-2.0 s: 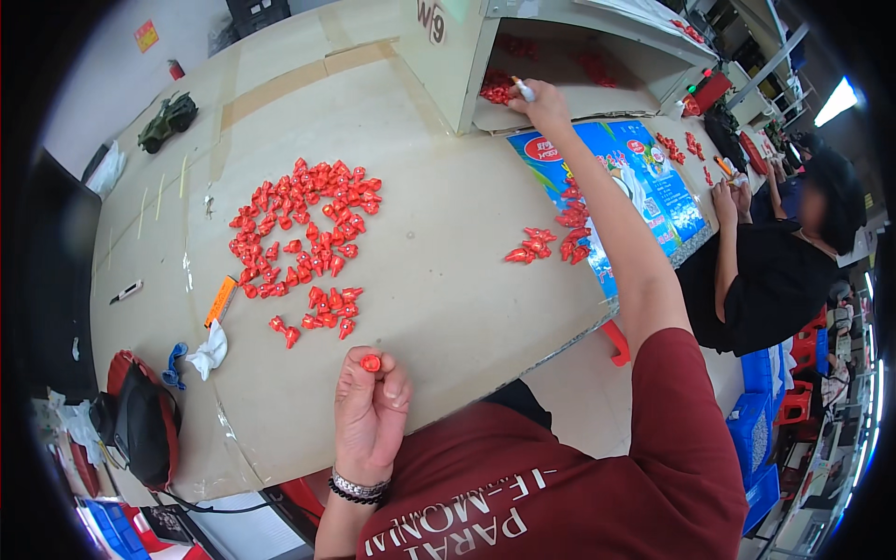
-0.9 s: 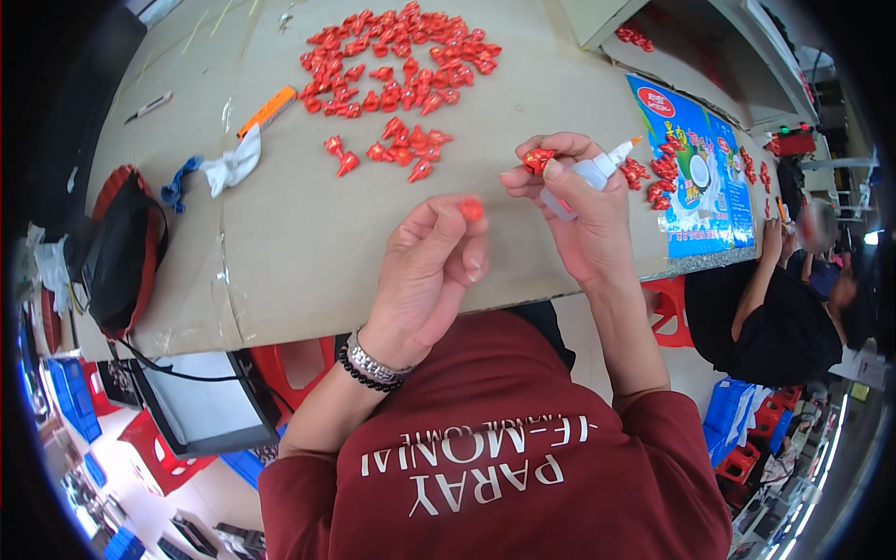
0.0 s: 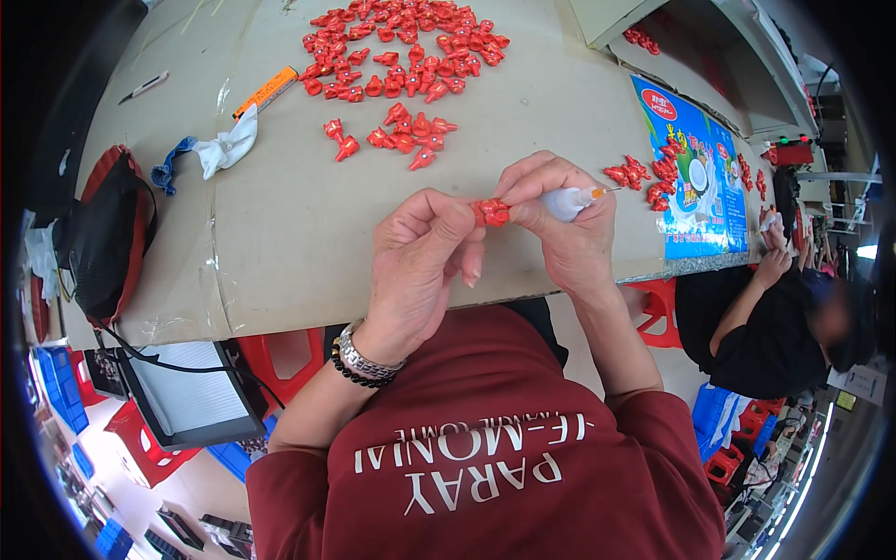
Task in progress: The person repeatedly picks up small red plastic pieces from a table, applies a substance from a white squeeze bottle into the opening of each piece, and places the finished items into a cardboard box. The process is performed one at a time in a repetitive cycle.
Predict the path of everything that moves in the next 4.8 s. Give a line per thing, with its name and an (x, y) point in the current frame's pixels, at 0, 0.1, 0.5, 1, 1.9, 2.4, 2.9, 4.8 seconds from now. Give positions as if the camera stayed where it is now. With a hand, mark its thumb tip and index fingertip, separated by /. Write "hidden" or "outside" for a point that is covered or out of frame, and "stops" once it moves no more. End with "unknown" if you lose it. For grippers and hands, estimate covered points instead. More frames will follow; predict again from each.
white squeeze glue bottle with orange tip: (567, 203) (565, 207) (551, 209) (546, 200) (536, 263) (535, 271) (537, 271) (489, 173)
red plastic cone-shaped piece: (477, 213) (477, 214) (478, 218) (476, 202) (476, 230) (477, 233) (476, 233) hidden
red plastic piece with gold markings: (497, 211) (495, 214) (490, 219) (494, 202) (487, 234) (487, 237) (487, 236) hidden
left hand: (458, 203)/(470, 218) (460, 205)/(470, 218) (461, 206)/(466, 221) (463, 198)/(470, 204) (469, 232)/(474, 233) (471, 235)/(476, 243) (470, 235)/(477, 239) (222, 234)/(234, 253)
right hand: (504, 211)/(513, 197) (501, 215)/(510, 202) (489, 224)/(498, 212) (497, 209)/(500, 192) (484, 246)/(506, 238) (488, 245)/(497, 233) (489, 244)/(496, 235) (495, 157)/(500, 140)

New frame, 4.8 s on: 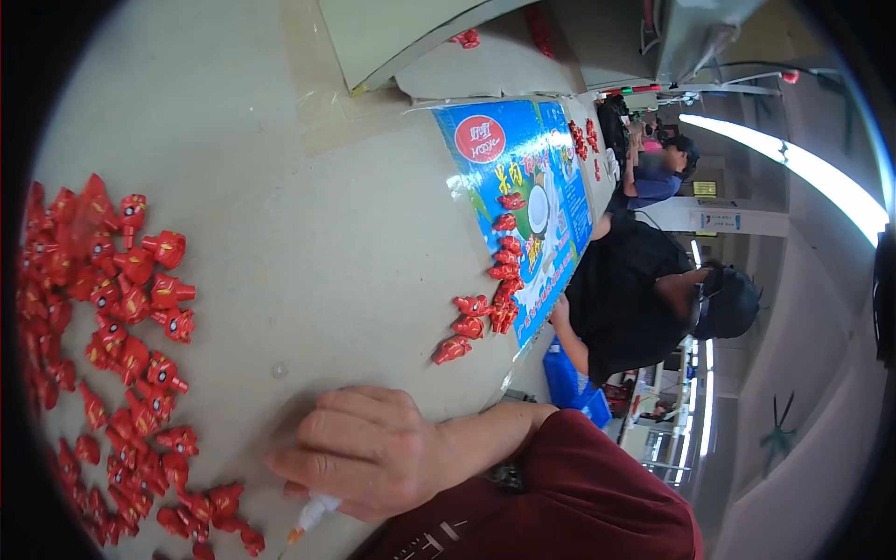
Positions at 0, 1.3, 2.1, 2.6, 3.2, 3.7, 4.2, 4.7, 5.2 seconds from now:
white squeeze glue bottle with orange tip: (319, 508) (340, 426) stops
red plastic cone-shaped piece: hidden hidden hidden hidden hidden hidden hidden outside (417, 559)
red plastic piece with gold markings: hidden hidden hidden hidden hidden hidden hidden outside (433, 550)
right hand: (303, 471)/(294, 459) (595, 104)/(596, 102) (583, 88)/(577, 90) (582, 88)/(579, 90) (582, 91)/(582, 92) (581, 90)/(583, 91) (602, 100)/(600, 97) (661, 295)/(667, 282) (441, 544)/(430, 542)

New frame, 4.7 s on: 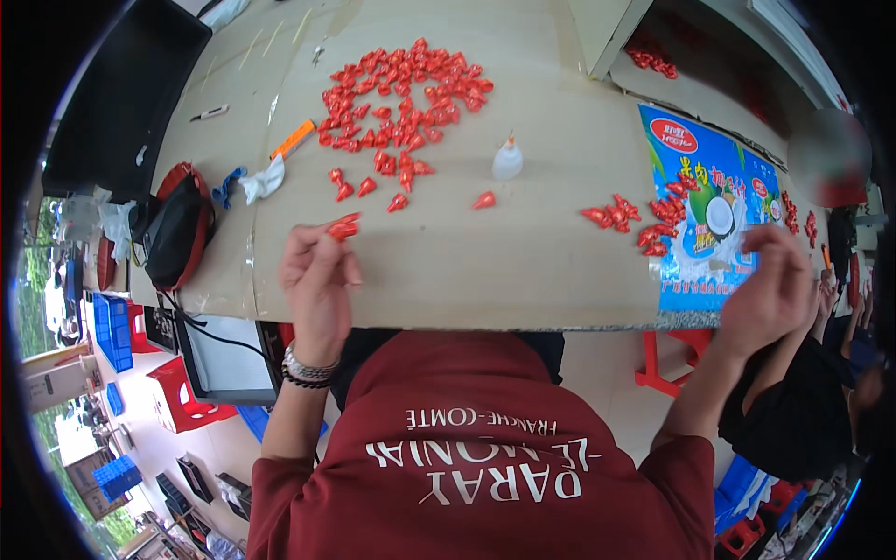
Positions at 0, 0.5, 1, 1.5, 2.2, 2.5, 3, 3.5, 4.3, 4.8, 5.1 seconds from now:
white squeeze glue bottle with orange tip: (507, 161) (507, 161) (507, 161) (507, 161) (503, 247) (478, 263) (464, 266) (459, 265) (461, 265) stops
red plastic cone-shaped piece: (337, 231) (453, 291) (581, 208) hidden hidden hidden hidden hidden hidden hidden hidden
red plastic piece with gold markings: (350, 224) (469, 297) (595, 210) hidden hidden hidden hidden hidden hidden hidden hidden
red plastic cone-shaped piece: (484, 202) (484, 202) (484, 202) (492, 199) (407, 252) stops
left hand: (325, 236)/(334, 234) (437, 287)/(446, 286) (425, 257)/(415, 237) (489, 211)/(484, 195) (398, 248)/(415, 249) (396, 246)/(417, 256) (398, 246)/(423, 258) stops
right hand: (773, 241)/(774, 222) (477, 303)/(476, 281) (606, 212)/(607, 209) (541, 175)/(548, 139) (507, 264)/(513, 230) (498, 272)/(491, 253) (492, 276)/(471, 260) (479, 277)/(468, 261) (475, 277)/(471, 260) (480, 277)/(477, 260) (482, 275)/(477, 260)

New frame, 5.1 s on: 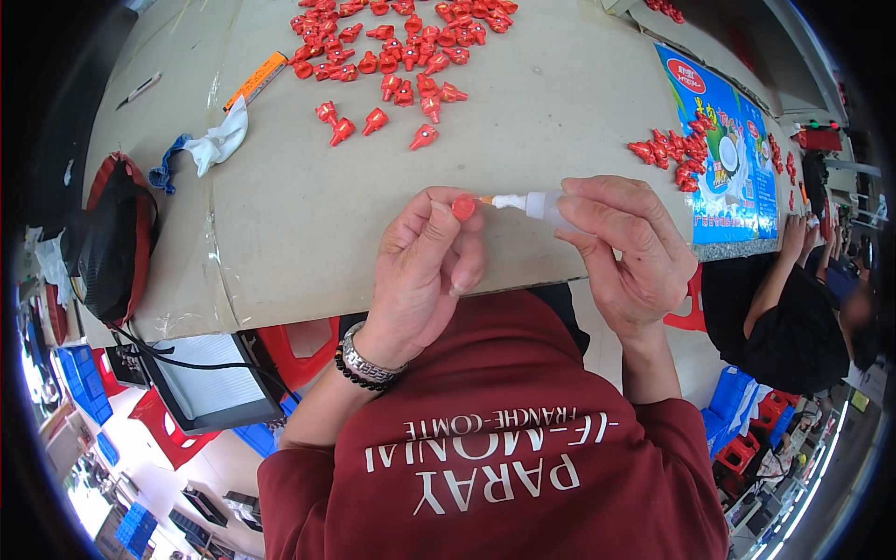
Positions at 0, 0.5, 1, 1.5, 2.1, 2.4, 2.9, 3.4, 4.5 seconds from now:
white squeeze glue bottle with orange tip: (560, 209) (567, 213) (567, 214) (601, 201) (713, 33) (692, 28) (730, 41) (599, 195) (554, 216)
red plastic cone-shaped piece: (463, 207) (460, 209) (451, 203) (439, 201) (449, 196) (471, 188) (480, 181) (469, 191) (477, 208)
red plastic piece with gold markings: hidden hidden hidden hidden hidden hidden hidden (540, 185) (496, 207)
left hand: (443, 196)/(469, 215) (452, 211)/(458, 199) (443, 204)/(449, 191) (433, 202)/(433, 185) (450, 193)/(454, 183) (459, 188)/(469, 178) (467, 180)/(481, 175) (456, 193)/(465, 180) (468, 217)/(468, 205)
right hand: (563, 222)/(577, 204) (581, 226)/(584, 210) (567, 230)/(589, 213) (599, 210)/(621, 171) (694, 29)/(698, 25) (671, 28)/(689, 28) (710, 38)/(710, 29) (549, 192)/(554, 171) (507, 204)/(515, 207)

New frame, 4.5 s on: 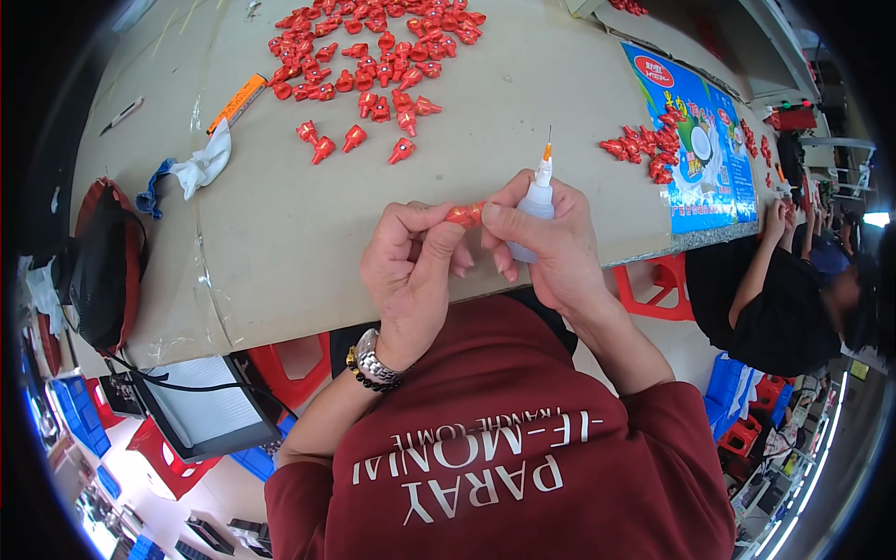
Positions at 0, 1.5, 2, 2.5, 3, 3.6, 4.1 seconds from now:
white squeeze glue bottle with orange tip: (532, 217) (561, 221) (562, 214) (561, 219) (541, 222) (557, 206) (673, 108)
red plastic cone-shaped piece: (458, 216) (492, 242) (492, 235) (482, 239) (480, 223) (487, 206) (633, 116)
red plastic piece with gold markings: (476, 213) (518, 234) (520, 221) (517, 231) (498, 222) (510, 201) (646, 116)
left hand: (449, 225)/(448, 213) (501, 238)/(483, 247) (502, 231)/(490, 243) (492, 237)/(480, 251) (481, 235)/(475, 234) (481, 233)/(453, 199) (418, 161)/(395, 132)
right hand: (486, 210)/(494, 212) (521, 228)/(540, 224) (519, 222)/(540, 218) (517, 231)/(532, 223) (501, 230)/(509, 231) (523, 200)/(525, 201) (652, 115)/(654, 119)

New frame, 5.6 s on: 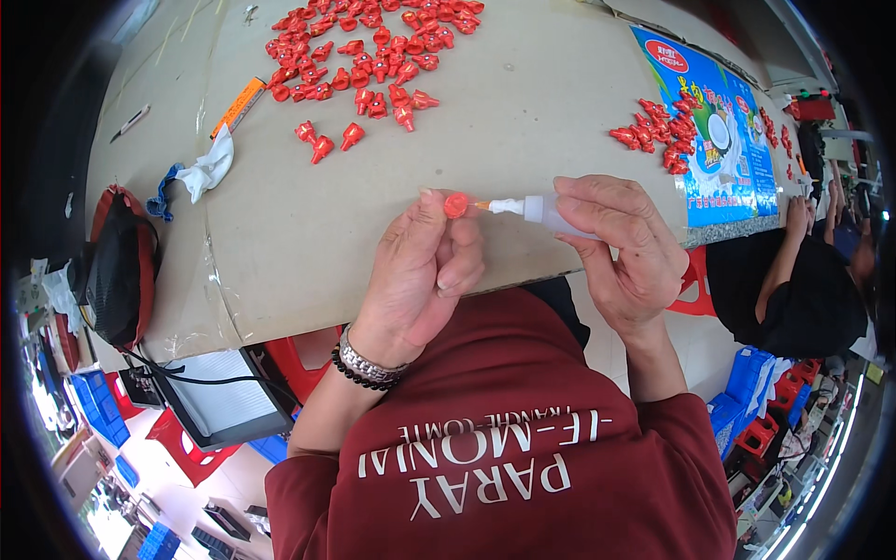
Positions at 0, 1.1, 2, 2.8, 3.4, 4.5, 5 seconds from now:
white squeeze glue bottle with orange tip: (557, 213) (550, 212) hidden (564, 204) (564, 209) outside (689, 27)
red plastic cone-shaped piece: (456, 206) (458, 204) (459, 204) (462, 199) (450, 200) (431, 206) (448, 196)
left hand: (423, 188)/(471, 209) (429, 186)/(477, 209) (429, 186)/(477, 207) (437, 193)/(462, 187) (439, 202)/(443, 177) (402, 200)/(426, 204) (423, 186)/(449, 198)

